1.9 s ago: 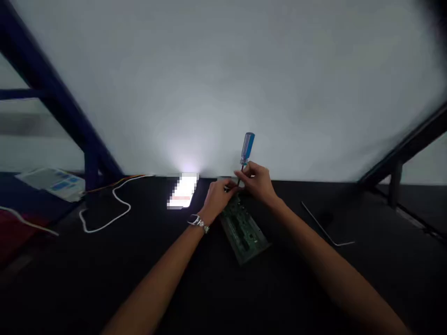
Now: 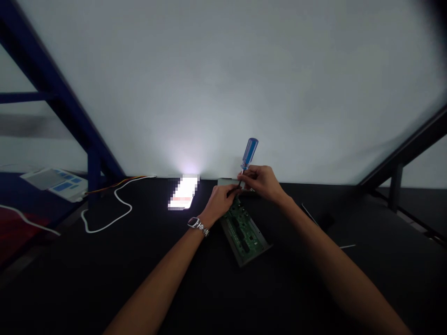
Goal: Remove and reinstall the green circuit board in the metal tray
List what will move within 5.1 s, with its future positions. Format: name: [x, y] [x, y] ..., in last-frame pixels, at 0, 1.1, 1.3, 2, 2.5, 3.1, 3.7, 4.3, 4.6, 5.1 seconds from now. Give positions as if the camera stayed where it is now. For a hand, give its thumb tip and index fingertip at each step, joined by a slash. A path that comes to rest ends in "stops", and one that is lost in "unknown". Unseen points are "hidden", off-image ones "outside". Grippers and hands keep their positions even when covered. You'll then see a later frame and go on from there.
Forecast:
blue-handled screwdriver: [244, 167] [242, 168] [243, 168] [245, 169] [260, 164] [267, 222] [265, 229] stops
metal tray with green circuit board: [245, 233] [245, 233] [245, 233] [245, 233] [242, 232] [239, 228] [237, 224] [237, 216] [236, 204] [228, 208]
dark metal cover: [228, 183] [228, 183] [228, 183] [228, 183] [228, 183] [228, 183] [236, 184] [240, 164] [260, 173] [242, 204]
left hand: [241, 190]/[246, 187] [235, 196]/[237, 194] [230, 198]/[234, 197] [228, 195]/[223, 200] [228, 221]/[219, 226] [228, 213]/[218, 221] [227, 213]/[217, 215] [226, 204]/[222, 207] [228, 193]/[224, 183] [222, 192]/[220, 183]
right hand: [238, 177]/[240, 179] [241, 170]/[246, 170] [241, 169]/[247, 170] [239, 175]/[243, 171] [253, 174]/[253, 182] [265, 220]/[271, 229] [252, 197]/[253, 193] [251, 175]/[251, 169] [276, 175]/[272, 175] [259, 198]/[249, 201]

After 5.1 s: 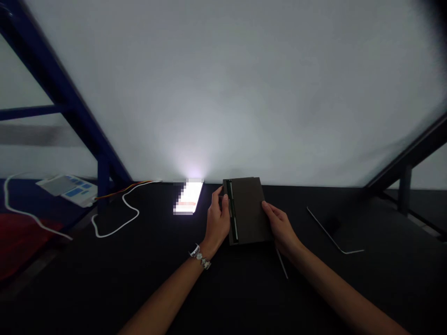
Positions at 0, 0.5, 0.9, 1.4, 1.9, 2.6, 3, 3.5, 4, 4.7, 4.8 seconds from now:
blue-handled screwdriver: [279, 258] [279, 258] [279, 258] [279, 258] [279, 258] [279, 258] [273, 237] [284, 224] [265, 168] stops
metal tray with green circuit board: [234, 212] [232, 216] [233, 206] [234, 195] [234, 186] stops
dark metal cover: [250, 210] [249, 213] [245, 209] [258, 183] [232, 186] hidden hidden hidden hidden hidden hidden
left hand: [227, 196]/[225, 188] [227, 198]/[228, 188] [223, 194]/[225, 184] [225, 201]/[227, 199] [239, 210]/[242, 211] [241, 207]/[247, 204] [241, 205]/[243, 204] [248, 202]/[251, 201] [241, 206]/[245, 198] stops
right hand: [264, 202]/[255, 205] [261, 206]/[253, 207] [257, 219]/[254, 198] [266, 202]/[271, 180] [250, 197]/[242, 184] [251, 201]/[240, 192] [260, 215]/[270, 217] [273, 211]/[278, 221] [256, 172]/[257, 175] [257, 180]/[256, 183] [255, 181]/[255, 183]

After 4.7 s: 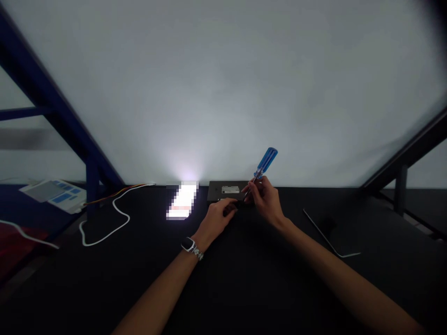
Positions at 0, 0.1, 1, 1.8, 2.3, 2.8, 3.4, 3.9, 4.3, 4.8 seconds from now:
blue-handled screwdriver: [256, 177] [255, 178] [259, 177] [263, 174] [259, 176] [269, 163] [248, 164] [246, 169] stops
left hand: [235, 211]/[240, 202] [235, 210]/[240, 203] [236, 211]/[239, 205] [236, 209]/[240, 204] [235, 209]/[239, 205] [243, 208]/[245, 190] [237, 211]/[239, 194] [236, 211]/[239, 194] [235, 196]/[238, 191] [245, 193]/[247, 192]
right hand: [251, 183]/[251, 185] [249, 184]/[249, 186] [254, 181]/[251, 183] [257, 180]/[255, 181] [252, 183]/[250, 186] [259, 174]/[260, 180] [243, 175]/[246, 183] [242, 177]/[245, 184] [239, 180]/[248, 187] [238, 180]/[238, 180]

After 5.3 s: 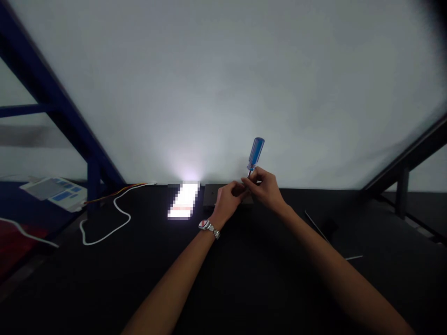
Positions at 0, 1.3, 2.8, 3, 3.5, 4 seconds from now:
blue-handled screwdriver: [251, 169] [252, 168] [248, 170] [251, 168] [252, 170] [273, 162]
left hand: [249, 192]/[246, 191] [246, 196]/[250, 190] [249, 194]/[248, 189] [247, 192]/[249, 190] [239, 211]/[245, 205] [240, 213]/[244, 204]
right hand: [243, 179]/[254, 184] [249, 179]/[247, 181] [245, 178]/[249, 178] [244, 181]/[243, 174] [244, 181]/[253, 186] [258, 172]/[261, 177]

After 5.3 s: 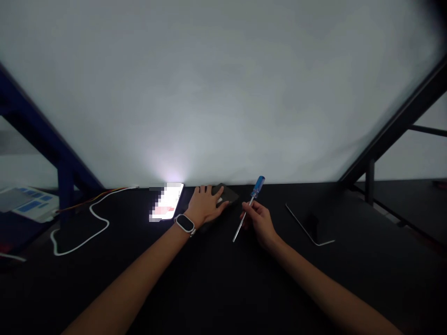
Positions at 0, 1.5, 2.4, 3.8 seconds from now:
blue-handled screwdriver: [249, 205] [253, 193] [238, 161] [243, 162]
metal tray with green circuit board: [219, 198] [215, 222] [213, 226] [213, 226]
left hand: [229, 202]/[223, 187] [228, 189]/[229, 184] [230, 195]/[235, 190] [222, 209]/[226, 202]
right hand: [243, 203]/[245, 211] [248, 190]/[249, 198] [230, 173]/[228, 165] [233, 173]/[232, 170]

